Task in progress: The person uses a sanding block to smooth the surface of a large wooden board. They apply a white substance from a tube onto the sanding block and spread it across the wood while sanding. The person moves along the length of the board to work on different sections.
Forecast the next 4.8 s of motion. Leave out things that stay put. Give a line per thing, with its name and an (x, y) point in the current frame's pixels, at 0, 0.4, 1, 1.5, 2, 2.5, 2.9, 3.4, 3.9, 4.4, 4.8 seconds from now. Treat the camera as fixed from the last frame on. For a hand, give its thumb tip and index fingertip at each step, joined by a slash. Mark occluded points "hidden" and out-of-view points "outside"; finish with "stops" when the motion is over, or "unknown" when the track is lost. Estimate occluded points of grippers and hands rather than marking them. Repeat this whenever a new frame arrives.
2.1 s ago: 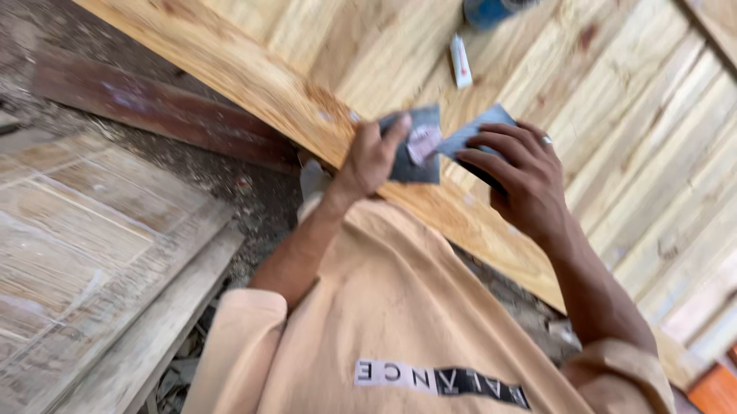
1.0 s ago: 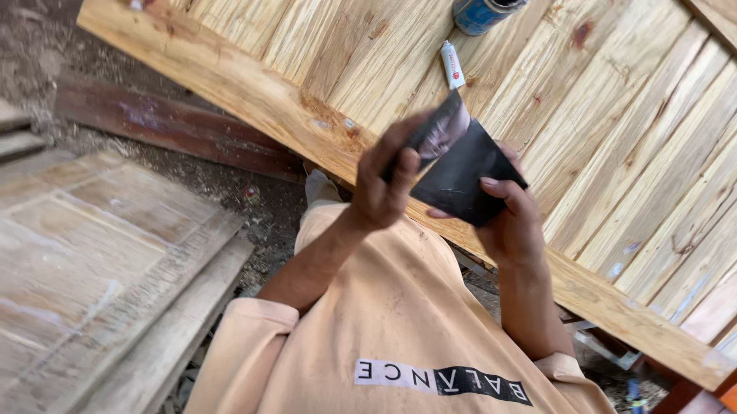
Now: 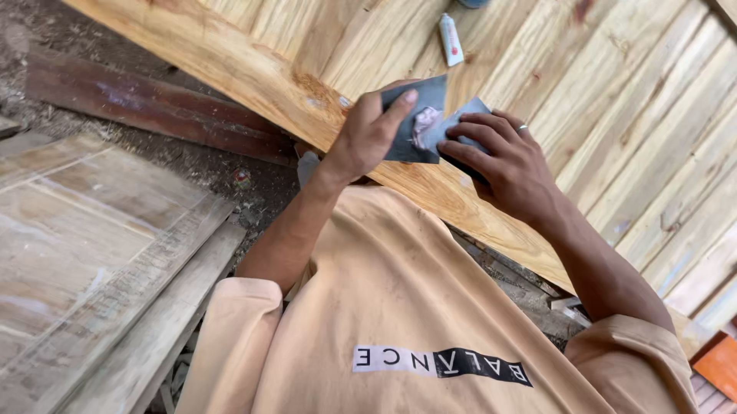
metal scraper blade with putty blob: (415, 120) (419, 105) (425, 112) (448, 111) (409, 117) (413, 113) (399, 97) (426, 123) (419, 134) (470, 199) (408, 116)
metal spreading scraper blade: (463, 136) (458, 117) (489, 114) (483, 141) (452, 135) (456, 144) (495, 120) (439, 151) (472, 155) (584, 132) (486, 137)
left hand: (411, 102)/(427, 105) (414, 88)/(430, 86) (394, 90)/(418, 73) (441, 135)/(447, 89) (400, 99)/(415, 93) (383, 94)/(411, 79) (369, 118)/(386, 76) (420, 124)/(430, 110) (396, 115)/(415, 90) (462, 168)/(474, 163) (372, 104)/(391, 84)
right hand: (469, 161)/(451, 140) (474, 151)/(452, 130) (497, 135)/(487, 117) (492, 149)/(486, 107) (467, 151)/(445, 137) (464, 159)/(457, 146) (495, 145)/(499, 102) (456, 178)/(425, 160) (471, 181)/(472, 166) (593, 84)/(551, 62) (518, 105)/(486, 112)

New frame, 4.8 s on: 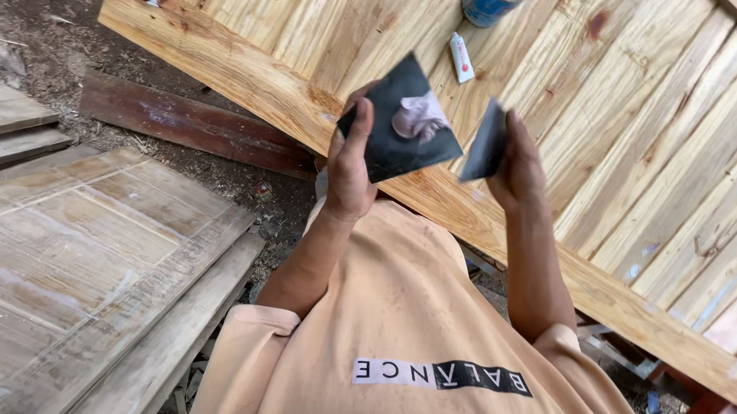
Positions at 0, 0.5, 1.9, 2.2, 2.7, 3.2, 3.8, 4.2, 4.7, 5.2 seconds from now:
metal scraper blade with putty blob: (403, 122) (416, 128) (398, 135) (404, 129) (414, 134) (410, 121) (405, 159) (360, 185) (361, 195) (119, 89)
metal spreading scraper blade: (486, 143) (502, 134) (461, 133) (456, 134) (474, 123) (492, 126) (459, 165) (421, 171) (373, 147) (227, 90)
left hand: (367, 111)/(387, 93) (387, 122)/(396, 101) (385, 111)/(400, 124) (395, 111)/(412, 114) (402, 111)/(423, 113) (376, 108)/(398, 87) (388, 143)/(411, 123) (314, 181)/(341, 153) (325, 179)/(350, 175) (84, 59)/(121, 67)
right hand: (517, 110)/(484, 118) (500, 155)/(524, 120) (460, 160)/(433, 139) (466, 167)/(437, 145) (478, 150)/(450, 132) (497, 156)/(487, 126) (461, 197)/(437, 180) (433, 200)/(409, 188) (391, 124)/(365, 149) (226, 101)/(223, 85)

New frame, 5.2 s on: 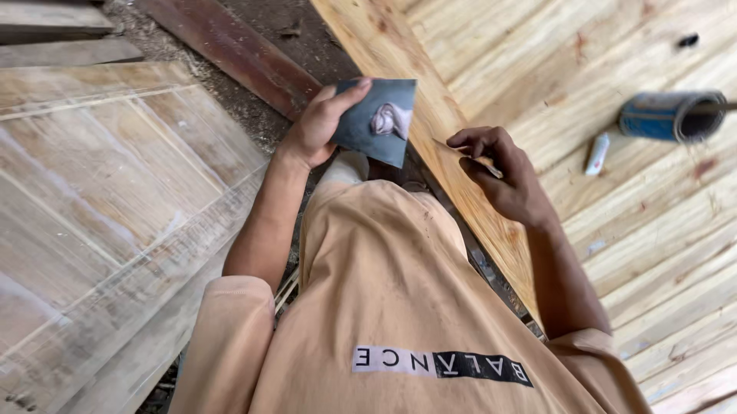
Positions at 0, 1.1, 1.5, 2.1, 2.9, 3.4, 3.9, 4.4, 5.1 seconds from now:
metal scraper blade with putty blob: (377, 118) outside outside outside outside outside outside outside outside
metal spreading scraper blade: (472, 159) outside (363, 19) (388, 25) (352, 4) outside outside outside (361, 12)
left hand: (366, 84)/(383, 96) outside outside outside outside outside outside outside outside
right hand: (465, 166)/(471, 153) (358, 21)/outside (357, 36)/(369, 11) (372, 41)/(387, 18) (359, 15)/outside (345, 4)/outside (311, 9)/outside outside (341, 40)/outside

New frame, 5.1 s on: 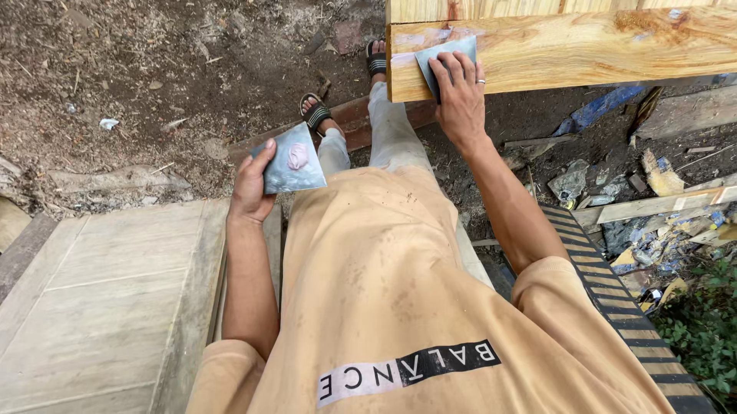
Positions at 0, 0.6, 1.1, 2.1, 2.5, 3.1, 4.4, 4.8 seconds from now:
metal scraper blade with putty blob: (291, 161) (310, 160) (304, 158) (326, 142) (322, 148) (323, 116) (265, 135) (274, 131)
metal spreading scraper blade: (444, 62) (421, 61) (416, 44) (457, 51) (411, 44) (414, 50) (415, 40) (416, 40)
left hand: (271, 140)/(284, 139) (295, 137)/(309, 137) (290, 139)/(306, 139) (311, 113)/(325, 120) (309, 122)/(324, 127) (293, 97)/(309, 97) (233, 119)/(254, 114) (244, 111)/(263, 111)
right hand: (445, 95)/(434, 59) (436, 81)/(426, 52) (409, 73)/(408, 38) (471, 61)/(466, 31) (424, 66)/(417, 36) (428, 64)/(414, 31) (412, 78)/(406, 38) (413, 80)/(405, 35)

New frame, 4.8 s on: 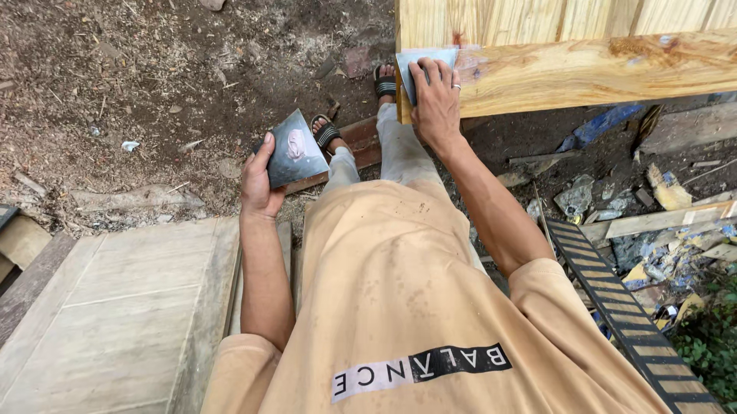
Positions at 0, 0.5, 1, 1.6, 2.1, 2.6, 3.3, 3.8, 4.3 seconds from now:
metal scraper blade with putty blob: (294, 151) (302, 147) (330, 126) (208, 130) outside outside outside outside outside
metal spreading scraper blade: (425, 67) (456, 68) (435, 81) (285, 103) outside outside outside outside outside
left hand: (267, 133)/(284, 132) (277, 131)/(293, 131) (295, 112)/(316, 110) (137, 119)/(181, 91) outside outside outside outside outside
right hand: (422, 102)/(414, 63) (461, 99)/(450, 63) (432, 94)/(420, 61) (306, 138)/(275, 122) outside outside outside outside outside

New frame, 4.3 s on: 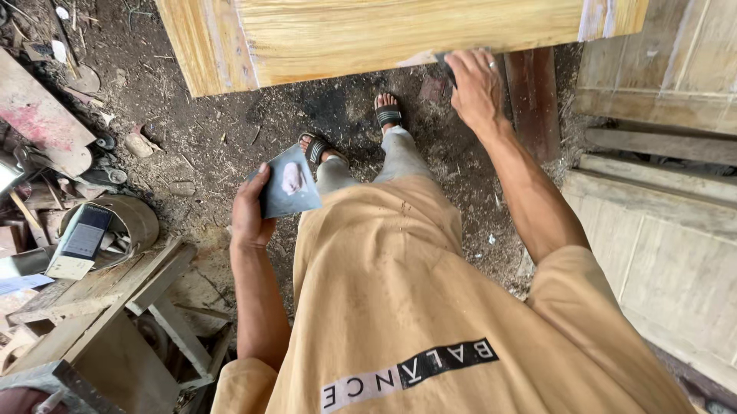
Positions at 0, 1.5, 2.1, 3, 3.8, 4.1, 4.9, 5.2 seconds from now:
metal scraper blade with putty blob: (288, 183) (362, 169) (353, 176) (306, 191) (291, 196) (287, 199) (205, 187) (211, 185)
metal spreading scraper blade: (451, 67) (562, 60) (490, 48) (453, 54) (434, 71) (447, 56) (241, 171) (226, 162)
left hand: (264, 164)/(276, 168) (342, 145)/(350, 153) (331, 159)/(344, 162) (277, 178)/(290, 180) (266, 180)/(281, 183) (262, 184)/(279, 188) (172, 194)/(193, 175) (167, 173)/(200, 166)
right hand: (456, 84)/(446, 58) (554, 78)/(548, 48) (487, 68)/(494, 53) (462, 67)/(461, 49) (435, 93)/(424, 67) (452, 73)/(447, 57) (265, 174)/(225, 184) (262, 171)/(237, 185)

